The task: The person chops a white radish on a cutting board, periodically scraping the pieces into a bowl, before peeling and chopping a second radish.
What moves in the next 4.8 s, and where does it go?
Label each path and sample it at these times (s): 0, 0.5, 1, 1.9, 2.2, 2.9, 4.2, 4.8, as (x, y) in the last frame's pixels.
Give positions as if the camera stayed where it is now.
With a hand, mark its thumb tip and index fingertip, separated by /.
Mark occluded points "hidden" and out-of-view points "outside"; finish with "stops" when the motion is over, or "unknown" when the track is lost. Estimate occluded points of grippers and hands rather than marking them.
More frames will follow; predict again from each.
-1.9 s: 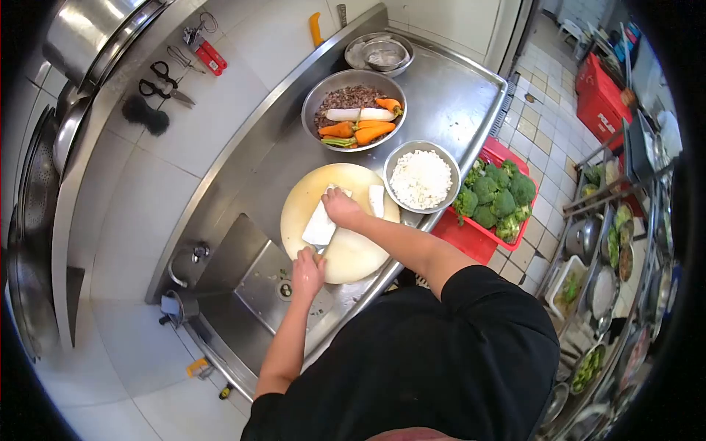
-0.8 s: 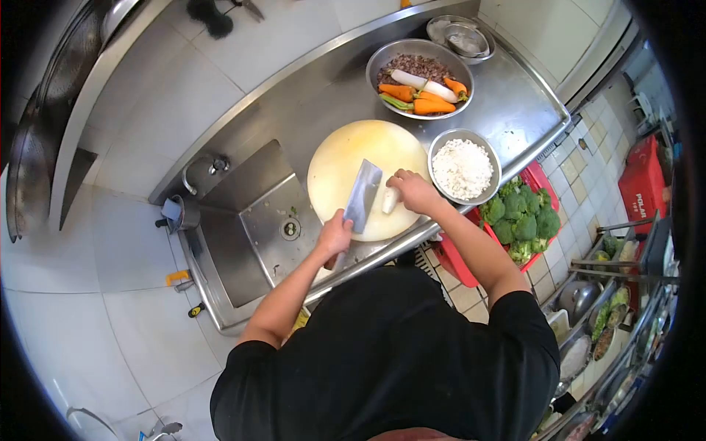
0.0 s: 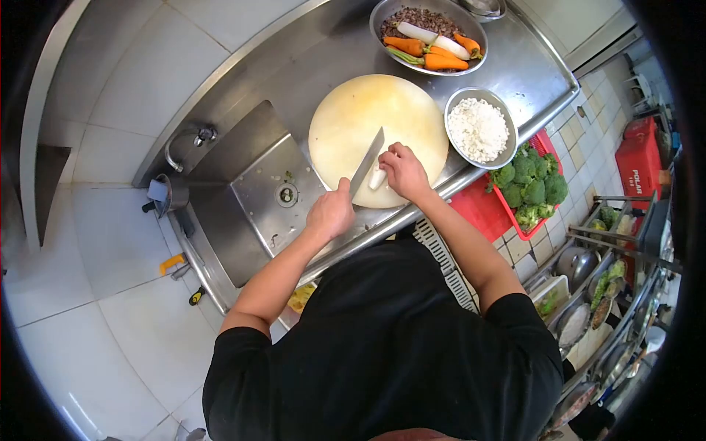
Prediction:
cleaver with wooden handle: (363, 170) (371, 168) (370, 169) (378, 170) (375, 179) (368, 160) (377, 175) (376, 201)
peeled white radish piece: (378, 176) (380, 176) (380, 177) (385, 176) (386, 176) (380, 177) (368, 156) (368, 156)
left hand: (345, 201)/(342, 194) (354, 199)/(351, 188) (358, 200)/(353, 190) (368, 198)/(361, 190) (362, 208)/(356, 198) (357, 184)/(350, 177) (363, 207)/(356, 196) (356, 233)/(358, 218)
right hand: (383, 165)/(383, 162) (387, 166)/(385, 163) (391, 164)/(388, 162) (398, 165)/(394, 162) (399, 164)/(396, 161) (395, 170)/(390, 166) (413, 161)/(411, 158) (397, 154)/(397, 152)

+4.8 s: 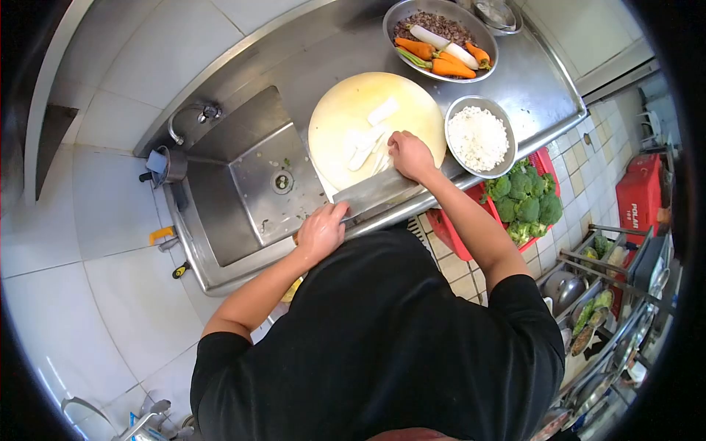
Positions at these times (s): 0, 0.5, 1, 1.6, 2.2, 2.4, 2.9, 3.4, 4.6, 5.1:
cleaver with wooden handle: (366, 195) (365, 199) (367, 171) (380, 176) (384, 172) (383, 176) (390, 174) (386, 170) (381, 186) (365, 167)
peeled white radish piece: (364, 150) (361, 146) (388, 179) (389, 182) (390, 181) (391, 182) (393, 183) (403, 177) (358, 143) (390, 172)
left hand: (342, 224)/(346, 208) (339, 218)/(335, 213) (347, 188)/(344, 177) (361, 206)/(355, 199) (366, 200)/(361, 193) (362, 205)/(358, 198) (371, 201)/(365, 192) (358, 205)/(363, 184) (365, 203)/(361, 190) (350, 191)/(343, 185)
right hand: (393, 151)/(393, 149) (373, 140)/(362, 137) (395, 187)/(387, 173) (394, 181)/(394, 175) (396, 180)/(396, 176) (397, 179)/(397, 175) (404, 180)/(400, 176) (416, 164)/(418, 160) (374, 141)/(364, 128) (408, 181)/(397, 156)

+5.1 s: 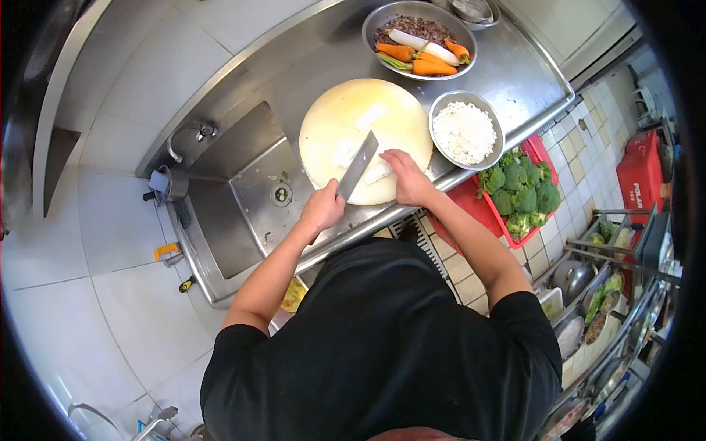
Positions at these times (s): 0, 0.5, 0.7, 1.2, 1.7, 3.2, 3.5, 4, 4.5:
cleaver with wooden handle: (354, 171) (362, 187) (365, 178) (372, 183) (375, 185) (369, 196) (367, 193) (370, 193) (355, 179)
peeled white radish piece: (377, 173) (375, 185) (375, 186) (378, 187) (381, 186) (354, 158) (350, 158) (349, 157) (372, 191)
left hand: (341, 194)/(334, 190) (346, 215)/(339, 211) (349, 206)/(342, 202) (357, 211)/(351, 206) (361, 211)/(354, 205) (356, 216)/(356, 202) (353, 211)/(352, 200) (358, 212)/(353, 202) (339, 207)/(333, 197)
right hand: (396, 180)/(383, 157) (388, 182)/(384, 172) (383, 181)/(383, 177) (388, 179)/(386, 177) (393, 180)/(390, 177) (358, 148)/(354, 144) (360, 153)/(355, 148) (345, 144)/(340, 141) (385, 193)/(380, 186)

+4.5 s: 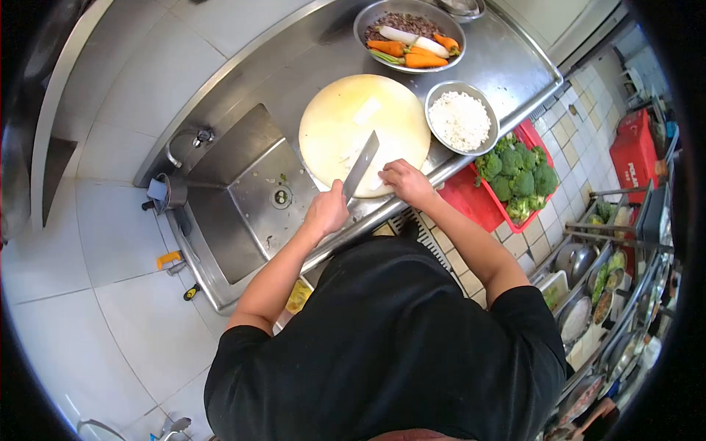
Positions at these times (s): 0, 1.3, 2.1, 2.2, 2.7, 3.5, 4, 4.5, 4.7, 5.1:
cleaver with wooden handle: (357, 171) (376, 177) (367, 181) (371, 180) (352, 171) (372, 168) (378, 173) (369, 167) (359, 182) (351, 194)
peeled white radish piece: (375, 182) (381, 178) (360, 154) (359, 116) (369, 156) (376, 178) (384, 179) (361, 151) (362, 161) (357, 154)
left hand: (343, 199)/(337, 190) (361, 204)/(354, 198) (349, 219)/(352, 195) (353, 214)/(353, 198) (340, 194)/(334, 187) (352, 201)/(349, 188) (359, 202)/(353, 192) (347, 203)/(355, 180) (344, 218)/(355, 195) (322, 230)/(331, 208)
right hand: (387, 183)/(382, 176) (391, 177)/(387, 173) (363, 126)/(359, 122) (365, 111)/(358, 104) (385, 153)/(374, 148) (387, 176)/(386, 173) (392, 177)/(389, 174) (400, 157)/(402, 156) (380, 162)/(383, 153) (367, 152)/(349, 125)

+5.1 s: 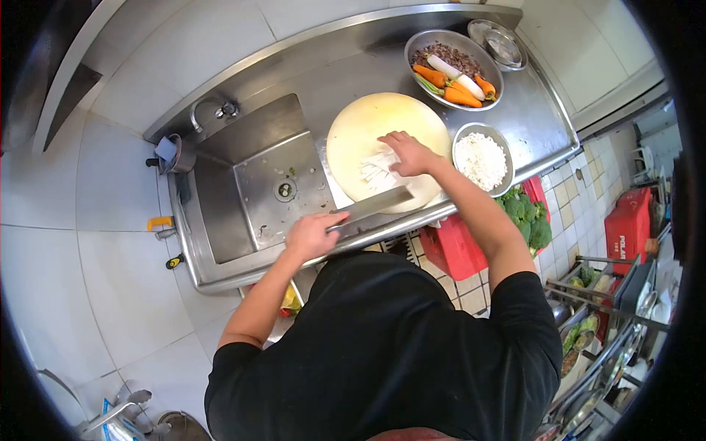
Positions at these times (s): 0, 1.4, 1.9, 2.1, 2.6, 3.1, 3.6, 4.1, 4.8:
cleaver with wooden handle: (370, 205) (326, 158) (333, 156) (335, 156) (364, 166) (352, 163) (351, 163) (363, 174) (368, 174)
peeled white radish piece: (381, 169) (372, 171) (366, 170) (374, 170) (377, 172) (376, 167) (378, 168) (377, 172) (379, 173)
left hand: (334, 232)/(347, 213) (310, 179)/(310, 171) (317, 181)/(315, 170) (321, 183)/(318, 174) (351, 198)/(347, 188) (339, 196)/(336, 185) (337, 193)/(333, 184) (347, 204)/(344, 194) (354, 203)/(348, 198)
right hand: (392, 170)/(381, 139) (370, 187)/(384, 160) (366, 175)/(369, 169) (378, 166)/(388, 149) (375, 189)/(393, 152) (369, 186)/(385, 150) (375, 181)/(390, 149) (376, 185)/(391, 155) (386, 175)/(386, 165)

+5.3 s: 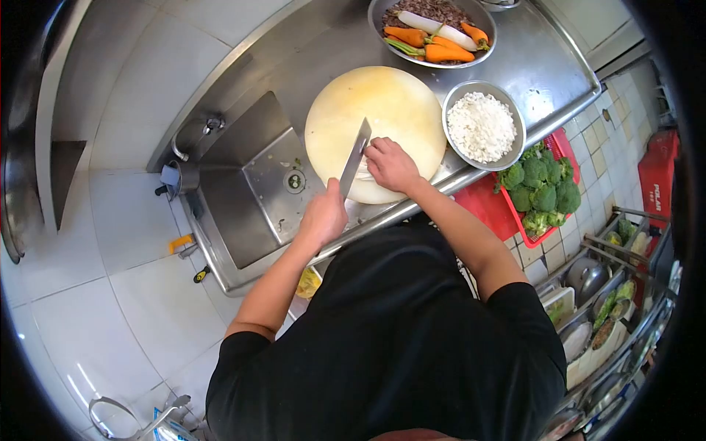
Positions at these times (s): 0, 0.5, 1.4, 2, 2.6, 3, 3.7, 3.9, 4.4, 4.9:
cleaver with wooden handle: (352, 164) (361, 167) (364, 151) (359, 164) (373, 165) (377, 165) (390, 137) (385, 160) (392, 159) (397, 158)
peeled white radish piece: (365, 168) (369, 175) (375, 171) (371, 175) (382, 172) (387, 171) (394, 173) (394, 174) (398, 174) (403, 175)
left hand: (340, 196)/(335, 190) (351, 203)/(346, 194) (353, 180)/(346, 173) (350, 199)/(343, 192) (362, 201)/(356, 193) (367, 196)/(360, 186) (381, 171)/(372, 164) (376, 190)/(368, 182) (380, 191)/(371, 184) (385, 192)/(377, 185)
right hand: (371, 164)/(368, 155) (375, 164)/(372, 156) (374, 179)/(378, 155) (374, 173)/(374, 163) (384, 168)/(383, 159) (389, 166)/(390, 160) (396, 165)/(396, 159) (399, 165)/(399, 159) (403, 166)/(403, 160) (407, 171)/(407, 166)

